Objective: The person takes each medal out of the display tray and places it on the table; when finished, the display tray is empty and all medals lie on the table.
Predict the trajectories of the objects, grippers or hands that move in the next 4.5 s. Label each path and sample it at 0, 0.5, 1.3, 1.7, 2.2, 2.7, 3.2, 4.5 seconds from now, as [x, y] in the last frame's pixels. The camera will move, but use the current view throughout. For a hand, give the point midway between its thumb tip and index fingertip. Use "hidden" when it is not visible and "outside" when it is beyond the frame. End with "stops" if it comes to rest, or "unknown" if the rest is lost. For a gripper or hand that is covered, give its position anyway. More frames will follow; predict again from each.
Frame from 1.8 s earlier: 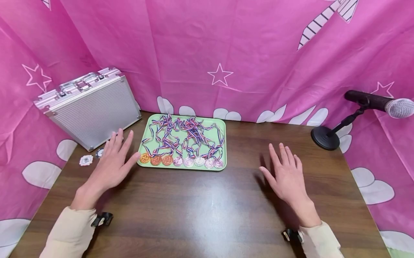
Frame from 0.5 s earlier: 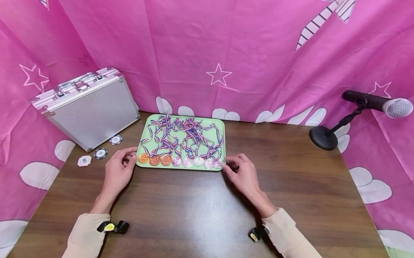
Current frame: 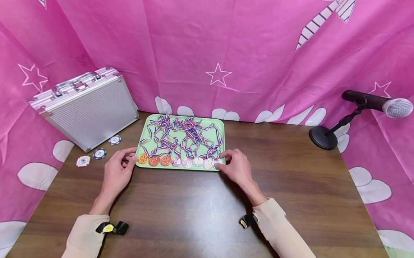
silver medal with striped ribbon: [218, 164] [221, 160] [244, 130] [261, 110] [261, 120] [246, 146] [238, 161] hidden
right hand: [211, 161] [215, 158] [240, 126] [257, 106] [257, 118] [241, 144] [233, 158] [210, 160]

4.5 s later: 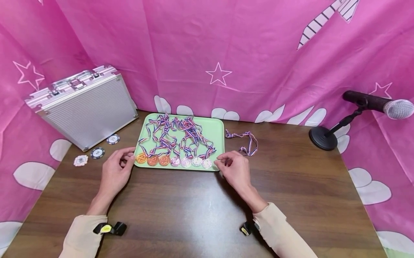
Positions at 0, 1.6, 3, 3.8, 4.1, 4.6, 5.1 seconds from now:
silver medal with striped ribbon: [207, 164] [220, 145] [274, 113] [248, 163] stops
right hand: [210, 160] [215, 140] [270, 109] [242, 160] [240, 161] stops

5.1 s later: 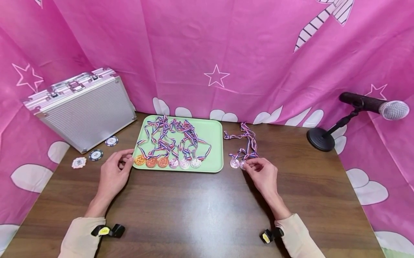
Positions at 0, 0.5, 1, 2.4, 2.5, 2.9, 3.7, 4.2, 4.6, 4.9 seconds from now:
silver medal with striped ribbon: [195, 163] [195, 163] [195, 163] [217, 148] [218, 146] [222, 136] [274, 95] [266, 142] [259, 165] [256, 167]
right hand: [237, 164] [213, 166] [193, 163] [212, 145] [213, 144] [218, 133] [272, 93] [261, 139] [253, 160] [252, 164]

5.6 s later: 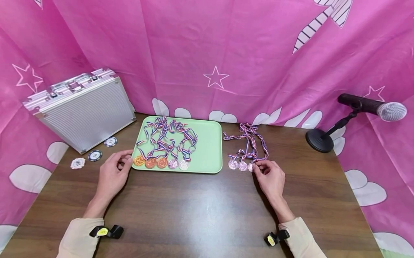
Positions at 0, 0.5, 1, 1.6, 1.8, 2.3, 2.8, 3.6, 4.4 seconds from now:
silver medal with striped ribbon: [184, 166] [184, 166] [184, 166] [184, 166] [183, 165] [186, 164] [194, 163] [220, 126] [289, 112]
right hand: [247, 164] [239, 164] [211, 165] [180, 164] [178, 164] [180, 163] [187, 160] [217, 122] [283, 110]

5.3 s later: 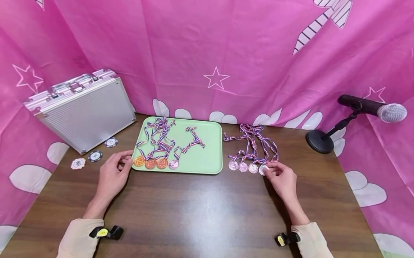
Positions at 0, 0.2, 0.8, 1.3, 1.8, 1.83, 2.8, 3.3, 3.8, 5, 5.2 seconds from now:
silver medal with striped ribbon: [174, 164] [174, 164] [174, 164] [174, 164] [174, 164] [174, 164] [174, 165] [186, 165] [187, 165] [227, 138] [253, 126]
right hand: [257, 167] [256, 167] [257, 167] [234, 166] [201, 171] [199, 171] [170, 164] [180, 162] [180, 164] [224, 133] [249, 121]

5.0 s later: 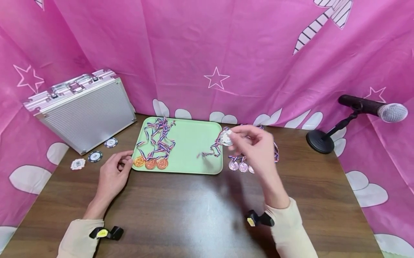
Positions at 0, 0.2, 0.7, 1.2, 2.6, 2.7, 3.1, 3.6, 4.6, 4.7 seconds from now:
silver medal with striped ribbon: [227, 138] [253, 126] [297, 119] [273, 159] [272, 171] stops
right hand: [224, 133] [249, 122] [291, 117] [268, 155] [266, 167] [263, 166] [241, 167] [206, 170] [160, 164] [159, 164]

